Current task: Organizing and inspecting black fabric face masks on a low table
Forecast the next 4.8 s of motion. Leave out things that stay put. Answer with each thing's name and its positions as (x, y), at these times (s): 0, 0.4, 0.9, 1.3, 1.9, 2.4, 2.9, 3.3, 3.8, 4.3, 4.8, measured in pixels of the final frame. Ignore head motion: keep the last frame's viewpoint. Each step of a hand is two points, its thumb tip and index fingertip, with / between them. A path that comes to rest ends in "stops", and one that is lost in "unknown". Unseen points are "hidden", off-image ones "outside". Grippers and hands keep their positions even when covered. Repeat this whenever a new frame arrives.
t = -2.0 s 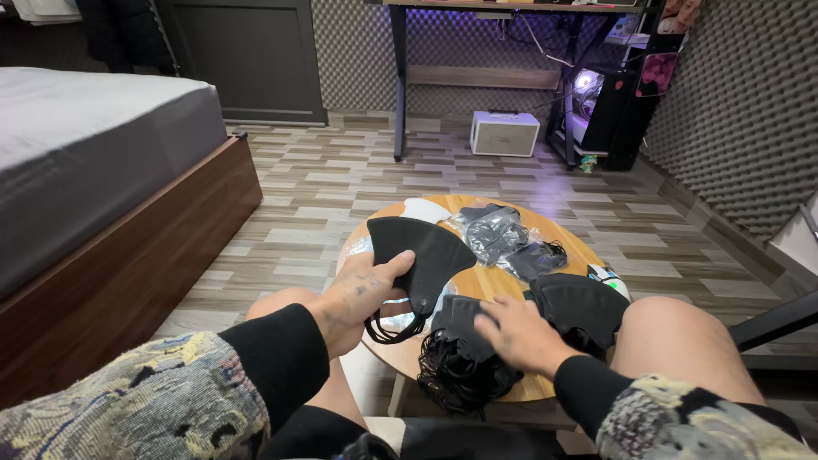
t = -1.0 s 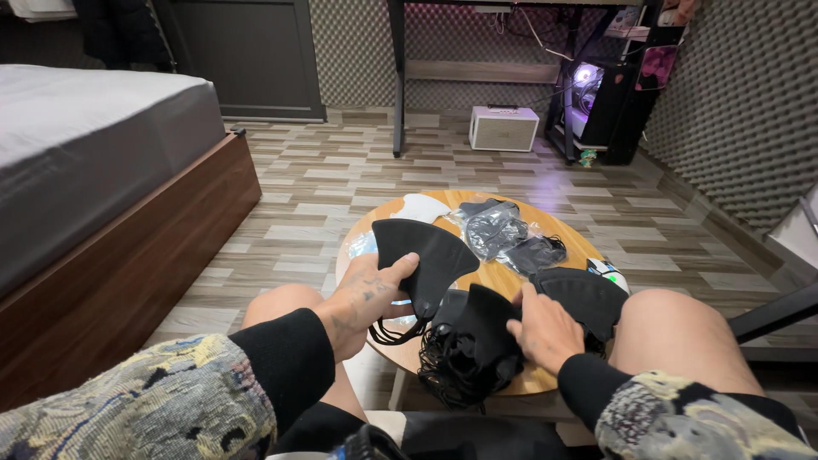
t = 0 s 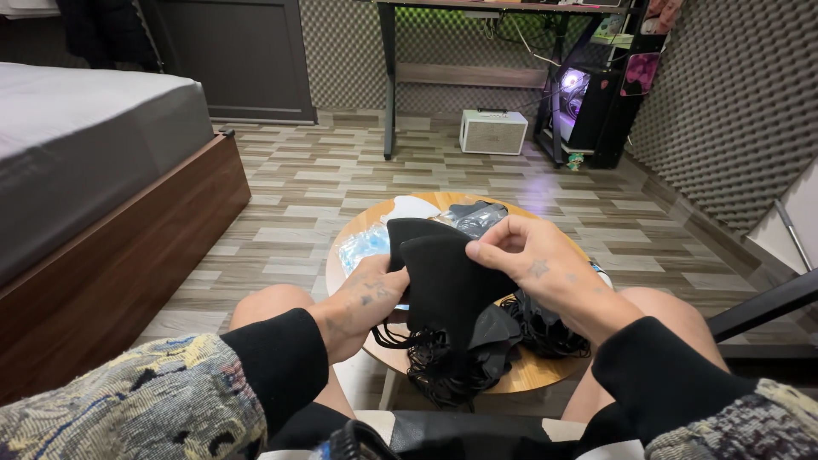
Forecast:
stack of black face masks: (412, 238) (440, 264) (452, 273) (454, 276) (448, 273) (440, 265) (432, 258) (434, 258) (429, 256) (418, 251) (418, 242)
black fabric face mask: hidden hidden hidden hidden hidden (468, 319) (468, 319) (468, 319) (477, 309) (538, 298) (461, 262)
left hand: (439, 256)/(439, 277) (452, 236)/(452, 271) (444, 223)/(448, 251) (423, 213)/(437, 223) (414, 205)/(430, 217) (434, 259)/(434, 275) (420, 257)/(427, 270) (421, 258)/(427, 270) (422, 253)/(422, 268) (411, 245)/(413, 258) (449, 255)/(447, 274)
right hand: (469, 252)/(478, 252) (463, 246)/(478, 247) (479, 242)/(469, 258) (470, 251)/(455, 265) (465, 251)/(448, 254) (494, 234)/(462, 256) (467, 342)/(471, 324) (477, 340)/(489, 308) (492, 299)/(498, 292) (544, 273)/(538, 276) (466, 245)/(470, 240)

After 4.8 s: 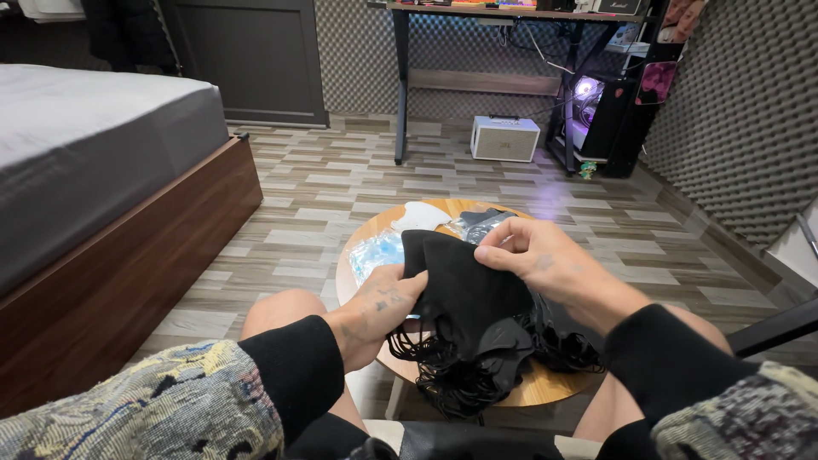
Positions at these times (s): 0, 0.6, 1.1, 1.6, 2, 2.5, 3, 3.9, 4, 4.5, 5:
stack of black face masks: (424, 253) (454, 270) (464, 279) (465, 273) (466, 272) (446, 264) (433, 257) (433, 265) (432, 265) (429, 262) (419, 258)
black fabric face mask: hidden hidden hidden hidden hidden (475, 326) (475, 326) (477, 324) (479, 320) (497, 306) (499, 297)
left hand: (455, 268)/(453, 286) (463, 248)/(461, 276) (427, 221)/(434, 221) (431, 199)/(446, 211) (432, 201)/(447, 216) (440, 256)/(437, 271) (419, 250)/(415, 265) (420, 259)/(429, 270) (422, 257)/(426, 273) (420, 253)/(422, 270) (425, 266)/(430, 278)
right hand: (473, 257)/(477, 252) (471, 251)/(479, 247) (479, 249)/(466, 266) (471, 246)/(454, 268) (470, 241)/(452, 260) (502, 243)/(481, 263) (474, 355)/(476, 338) (496, 347)/(507, 316) (499, 342)/(512, 310) (524, 280)/(524, 273) (517, 272)/(519, 289)

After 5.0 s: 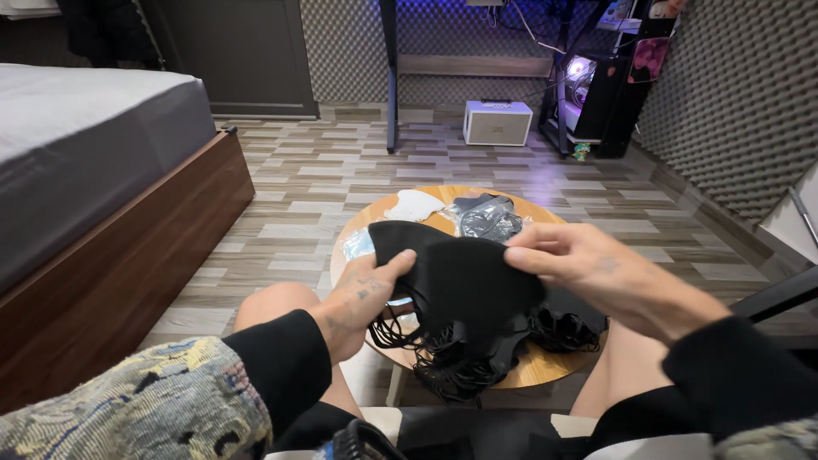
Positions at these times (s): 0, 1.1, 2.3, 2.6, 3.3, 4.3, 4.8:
stack of black face masks: (406, 245) (454, 261) (453, 260) (433, 250) (419, 243) (415, 243) (414, 237)
black fabric face mask: (476, 281) (457, 264) hidden hidden hidden hidden hidden
black fabric face mask: hidden hidden hidden (468, 313) (468, 313) (501, 285) (470, 293)
left hand: (413, 253)/(419, 265) (441, 229)/(449, 254) (460, 236)/(466, 264) (425, 240)/(422, 258) (410, 236)/(412, 254) (406, 238)/(406, 255) (419, 241)/(418, 264)
right hand: (505, 256)/(507, 272) (478, 235)/(470, 248) (473, 224)/(457, 236) (492, 236)/(477, 263) (476, 328)/(491, 311) (537, 272)/(534, 264) (491, 263)/(478, 264)

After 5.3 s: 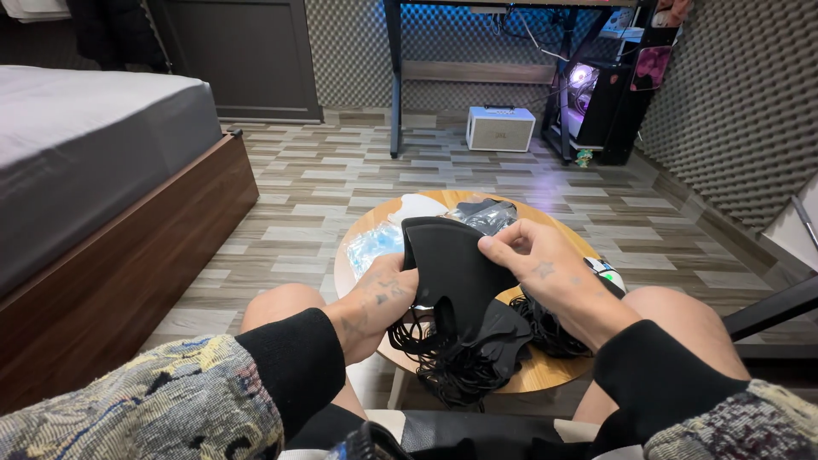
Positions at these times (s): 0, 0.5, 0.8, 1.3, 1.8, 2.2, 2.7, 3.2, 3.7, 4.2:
stack of black face masks: (435, 253) (453, 260) (458, 256) (464, 256) (463, 259) (436, 246) (427, 244) (426, 245) (422, 247) (417, 249)
black fabric face mask: hidden hidden hidden hidden hidden (472, 318) (472, 318) (473, 317) (490, 295) (510, 289)
left hand: (458, 260)/(453, 284) (452, 190)/(459, 241) (453, 241)/(457, 266) (435, 195)/(441, 197) (475, 236)/(470, 253) (430, 246)/(429, 258) (415, 244)/(421, 252) (417, 243)/(416, 252) (412, 245)/(410, 255) (407, 247)/(415, 255)
right hand: (479, 243)/(490, 250) (486, 240)/(497, 231) (482, 233)/(472, 244) (487, 239)/(471, 253) (481, 223)/(474, 242) (481, 269)/(476, 287) (481, 338)/(488, 348) (492, 338)/(511, 315) (518, 284)/(520, 287) (539, 269)/(542, 295)

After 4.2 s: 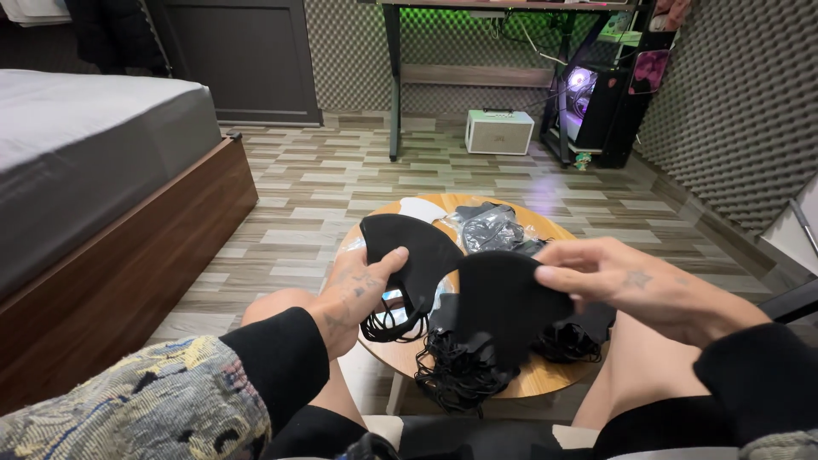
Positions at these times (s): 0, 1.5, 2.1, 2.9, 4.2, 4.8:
stack of black face masks: (414, 253) (458, 261) (451, 265) (418, 259) (418, 260) (404, 256)
black fabric face mask: hidden hidden hidden (461, 320) (484, 319) (494, 291)
left hand: (404, 251)/(412, 259) (438, 210)/(436, 234) (409, 194)/(428, 210) (412, 260)/(410, 269) (410, 259)/(403, 270) (405, 256)/(400, 275)
right hand: (535, 273)/(538, 299) (478, 234)/(471, 245) (467, 244)/(456, 262) (467, 338)/(475, 345) (508, 319)/(523, 320) (523, 262)/(518, 274)

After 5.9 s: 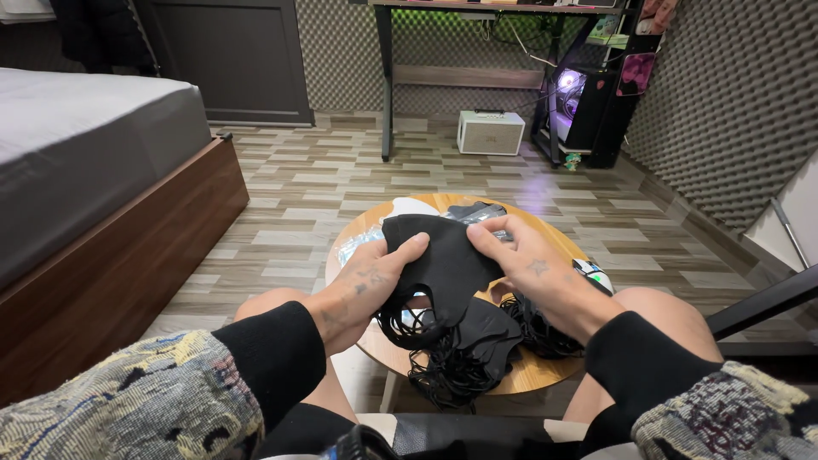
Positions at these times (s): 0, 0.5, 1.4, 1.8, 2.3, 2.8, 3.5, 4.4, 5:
stack of black face masks: (442, 258) (454, 256) (447, 255) (414, 248) (413, 247) (421, 252) (415, 248) (417, 247) (442, 244)
black fabric face mask: (488, 327) (488, 327) (488, 327) (488, 327) (488, 327) (468, 317) (512, 270) (441, 249) (449, 241)
left hand: (440, 232)/(438, 257) (409, 190)/(424, 198) (458, 257)/(451, 279) (408, 250)/(407, 262) (408, 249)/(410, 261) (415, 254)/(413, 265) (416, 243)/(409, 262) (439, 257)/(435, 270) (439, 223)/(439, 256)
right hand: (470, 226)/(476, 234) (477, 234)/(476, 267) (480, 224)/(466, 248) (472, 336)/(478, 315) (483, 334)/(491, 324) (486, 346)/(505, 317) (549, 256)/(538, 250) (466, 233)/(477, 232) (467, 220)/(476, 213)

